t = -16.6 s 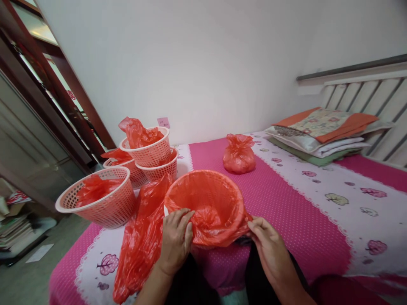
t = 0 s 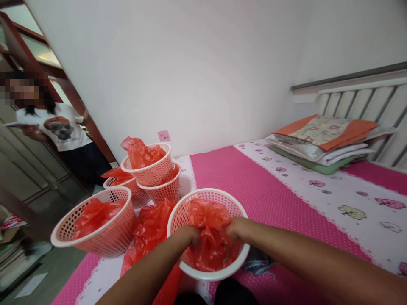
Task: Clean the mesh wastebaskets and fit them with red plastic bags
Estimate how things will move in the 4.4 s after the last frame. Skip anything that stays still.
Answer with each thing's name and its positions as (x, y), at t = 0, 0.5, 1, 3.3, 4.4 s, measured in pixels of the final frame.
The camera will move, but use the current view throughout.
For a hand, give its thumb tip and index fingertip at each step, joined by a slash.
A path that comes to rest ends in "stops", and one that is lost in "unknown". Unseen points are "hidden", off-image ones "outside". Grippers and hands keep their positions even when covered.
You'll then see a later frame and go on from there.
pink mesh wastebasket: (209, 235) (209, 235) (209, 235) (151, 224) (148, 224)
bundled red plastic bag: hidden (209, 239) (211, 243) (148, 222) (148, 220)
pile of red plastic bags: (149, 237) (149, 237) (149, 237) hidden (203, 254)

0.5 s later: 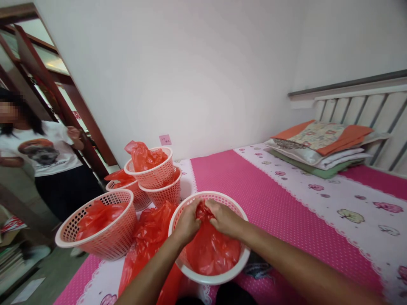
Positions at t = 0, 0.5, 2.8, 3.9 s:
pink mesh wastebasket: (209, 238) (209, 238) (154, 226) (150, 226)
bundled red plastic bag: (210, 240) (212, 244) (151, 223) (151, 221)
pile of red plastic bags: (149, 244) (149, 244) hidden (203, 256)
left hand: (203, 217)/(208, 205) (203, 240)/(205, 219) unknown
right hand: (212, 219)/(202, 213) (220, 223)/(214, 214) (188, 216)/(187, 219) (208, 276)/(208, 251)

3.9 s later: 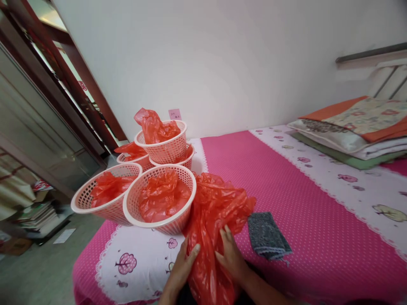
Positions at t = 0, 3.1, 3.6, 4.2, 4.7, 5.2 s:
pile of red plastic bags: (213, 233) (201, 225) (203, 223) (197, 218) (202, 225) (210, 231)
left hand: (197, 244)/(193, 232) (201, 258)/(199, 236) (199, 250)/(197, 229) (213, 231)/(206, 215) (200, 231)/(200, 223) (208, 264)/outside
right hand: (216, 249)/(217, 228) (206, 195)/(204, 194) (259, 240)/(254, 223) (255, 239)/(251, 222) (255, 240)/(252, 222) (268, 247)/(272, 259)

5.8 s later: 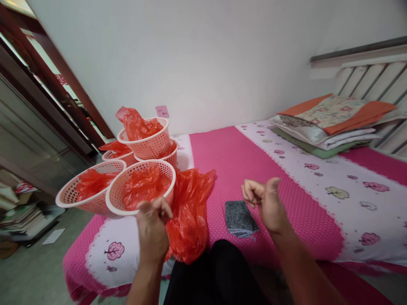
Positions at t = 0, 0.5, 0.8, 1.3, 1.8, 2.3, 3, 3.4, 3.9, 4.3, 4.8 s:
pink mesh wastebasket: (141, 189) (141, 189) (141, 189) (143, 193) (138, 197) (129, 207) (256, 199) (255, 202) stops
bundled red plastic bag: (145, 186) (145, 186) (145, 186) (142, 188) (139, 194) (133, 204) (251, 197) (251, 199) (252, 198) (251, 200) (249, 201)
pile of red plastic bags: (189, 213) (189, 213) (189, 213) (189, 213) (189, 213) (189, 213) (189, 213) (181, 211) (178, 212) (165, 212) (159, 222)
left hand: (143, 202)/(169, 220) (182, 199)/(187, 216) (181, 204)/(182, 220) (142, 209)/(138, 212) (143, 214)/(140, 209) (127, 246)/(127, 228) (213, 239)/(205, 212) (220, 222)/(221, 215) (198, 226)/(195, 211) (176, 222)/(171, 209) (183, 211)/(181, 208)
right hand: (275, 179)/(252, 201) (232, 188)/(233, 204) (224, 199)/(227, 211) (221, 275)/(215, 267) (222, 271)/(216, 268) (219, 256)/(216, 257) (290, 220)/(292, 221) (287, 218)/(289, 220) (286, 218)/(289, 221) (287, 221)/(288, 224) (285, 222)/(286, 222)

